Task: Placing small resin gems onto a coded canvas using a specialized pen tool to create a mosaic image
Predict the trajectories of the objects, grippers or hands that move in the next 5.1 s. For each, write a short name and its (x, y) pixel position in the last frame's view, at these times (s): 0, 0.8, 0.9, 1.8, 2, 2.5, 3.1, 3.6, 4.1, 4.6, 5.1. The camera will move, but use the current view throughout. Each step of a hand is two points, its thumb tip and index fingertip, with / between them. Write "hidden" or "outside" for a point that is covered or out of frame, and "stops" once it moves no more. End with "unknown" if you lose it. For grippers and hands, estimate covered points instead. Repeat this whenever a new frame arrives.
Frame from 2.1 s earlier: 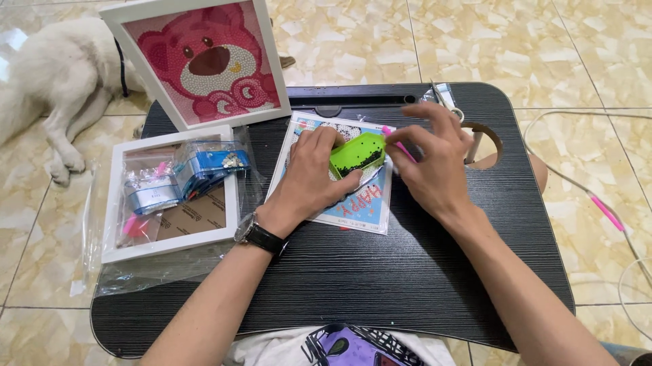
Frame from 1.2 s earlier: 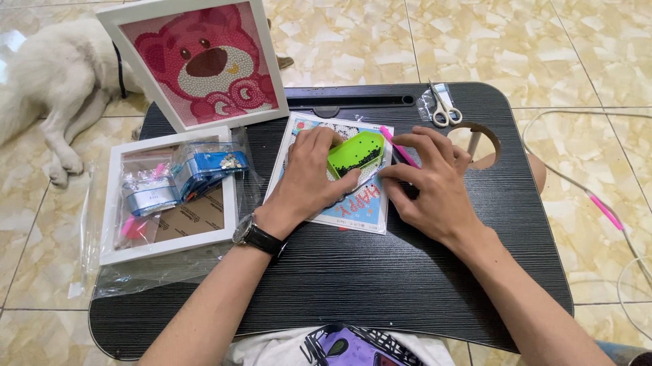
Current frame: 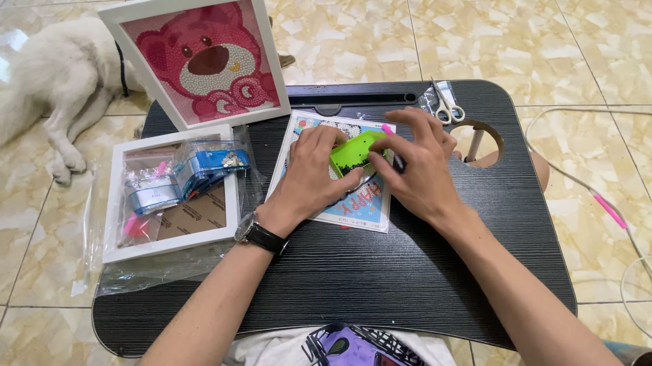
right hand: (373, 154)/(375, 153) (379, 197)/(372, 193) (378, 196)/(370, 192) (373, 150)/(371, 146) (378, 174)/(375, 171) (375, 176)/(369, 172) (391, 154)/(394, 151) (398, 188)/(392, 185) (366, 139)/(370, 141) (402, 181)/(398, 175) (398, 160)/(393, 156)

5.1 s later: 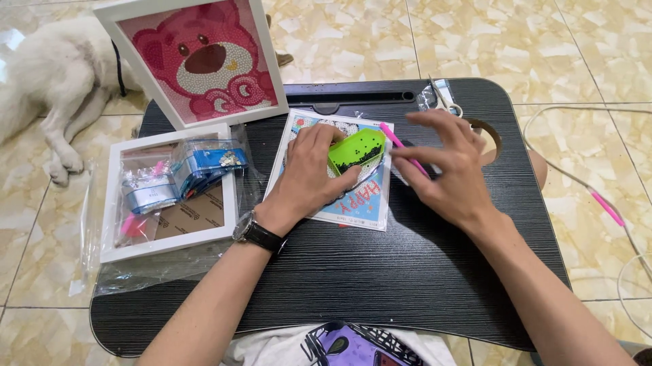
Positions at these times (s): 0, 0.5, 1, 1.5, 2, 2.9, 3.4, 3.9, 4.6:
right hand: (397, 159)/(391, 155) (383, 151)/(387, 150) (395, 200)/(388, 199) (367, 146)/(368, 142) (396, 180)/(391, 173) (362, 137)/(362, 137) (386, 155)/(389, 151) (370, 174)/(368, 171) (371, 141)/(372, 137)

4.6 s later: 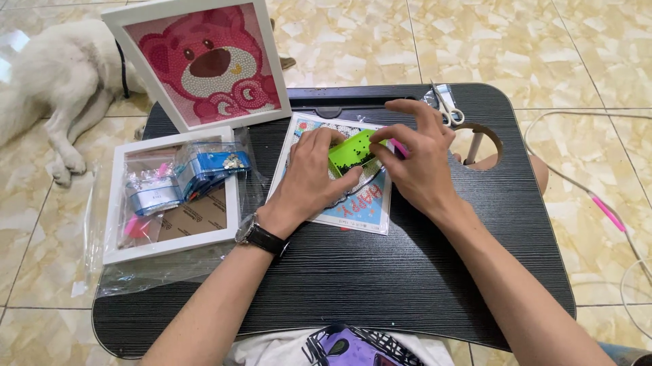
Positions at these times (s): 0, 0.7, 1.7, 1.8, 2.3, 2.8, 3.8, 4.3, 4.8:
green gem tray: (354, 151) (353, 146) (355, 148) (355, 149) (357, 151) (356, 150) (359, 157) (366, 164) (365, 164)
pink applicator pen: (402, 149) hidden (405, 152) (405, 153) (413, 145) (411, 147) (414, 141) (412, 122) (410, 109)
left hand: (365, 167)/(343, 142) (354, 162)/(337, 135) (358, 163)/(340, 138) (358, 165)/(341, 139) (363, 168)/(342, 143) (363, 169)/(342, 142) (367, 175)/(343, 148) (370, 184)/(351, 155) (370, 184)/(352, 156)
right hand: (373, 145)/(374, 142) (365, 177)/(362, 174) (405, 159)/(420, 157) (406, 157)/(419, 160) (418, 150)/(426, 147) (404, 166)/(403, 159) (415, 142)/(423, 141) (420, 139)/(410, 140) (416, 128)/(403, 120)

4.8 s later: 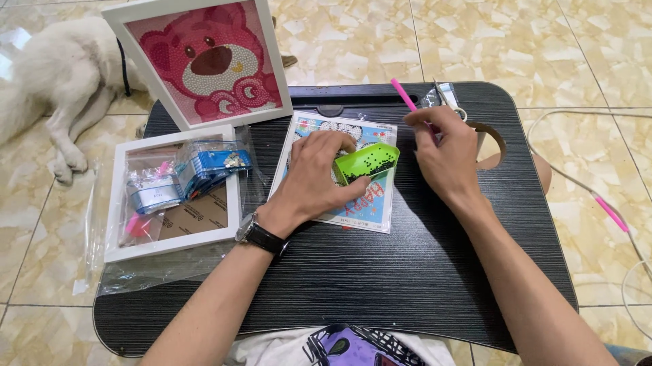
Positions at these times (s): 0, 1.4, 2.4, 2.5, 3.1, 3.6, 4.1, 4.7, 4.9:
green gem tray: (367, 163) (365, 160) (364, 161) (364, 160) (364, 160) (363, 161) (364, 160) (389, 180) (389, 186)
pink applicator pen: (413, 107) (414, 106) (403, 87) (400, 86) (394, 88) (392, 90) (398, 90) (440, 114) (442, 127)
blue printed mosaic canvas: (335, 172) (335, 172) (335, 172) (335, 172) (335, 172) (335, 172) (335, 173) (372, 191) (371, 195)
left hand: (372, 183)/(353, 155) (373, 180)/(350, 151) (370, 180)/(352, 153) (370, 180)/(351, 153) (371, 180)/(351, 151) (371, 179)/(351, 152) (374, 180)/(352, 152) (385, 203)/(371, 173) (387, 206)/(372, 177)
right hand: (419, 126)/(405, 119) (403, 121)/(403, 119) (384, 98)/(387, 95) (383, 96)/(384, 91) (374, 101)/(377, 95) (372, 104)/(376, 98) (378, 101)/(379, 95) (416, 122)/(421, 117) (417, 137)/(420, 132)

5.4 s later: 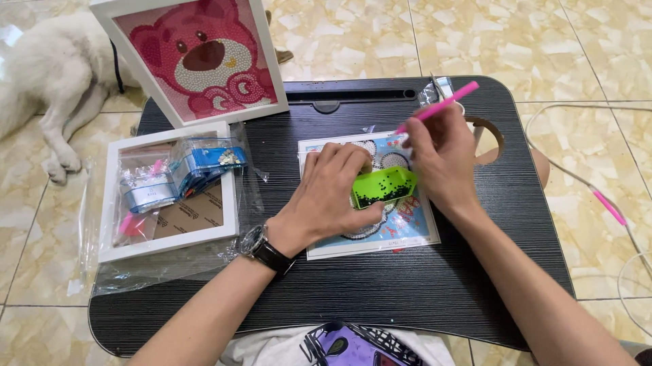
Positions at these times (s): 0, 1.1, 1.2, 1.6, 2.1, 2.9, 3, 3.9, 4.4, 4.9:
green gem tray: (384, 186) (382, 187) (382, 186) (383, 185) (380, 175) stops
pink applicator pen: (436, 108) (410, 115) (410, 114) (420, 111) (447, 103) (422, 126) (422, 126) (405, 103) stops
blue printed mosaic canvas: (366, 193) (367, 193) (367, 193) (367, 193) (362, 182) stops
left hand: (383, 206)/(367, 176) (386, 206)/(368, 176) (386, 206)/(368, 176) (383, 206)/(367, 177) (375, 196)/(366, 164) (378, 191)/(368, 161) stops
right hand: (411, 118)/(412, 114) (388, 128)/(393, 118) (388, 128)/(393, 118) (395, 123)/(400, 114) (416, 110)/(424, 104) (398, 144)/(403, 134) (397, 142)/(404, 133) (382, 114)/(387, 109) stops

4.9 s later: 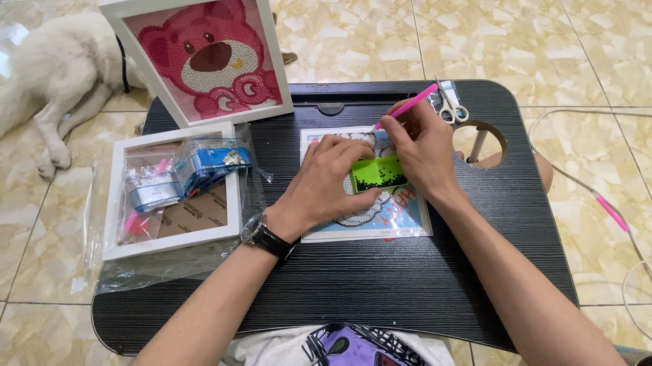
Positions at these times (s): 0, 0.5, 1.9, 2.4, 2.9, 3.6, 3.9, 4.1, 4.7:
pink applicator pen: (405, 107) (408, 108) (438, 123) (423, 127) (428, 110) (407, 109) stops
right hand: (384, 117)/(389, 111) (386, 118)/(389, 112) (410, 134)/(410, 127) (401, 144)/(403, 140) (401, 120)/(403, 118) (383, 115)/(386, 114) stops

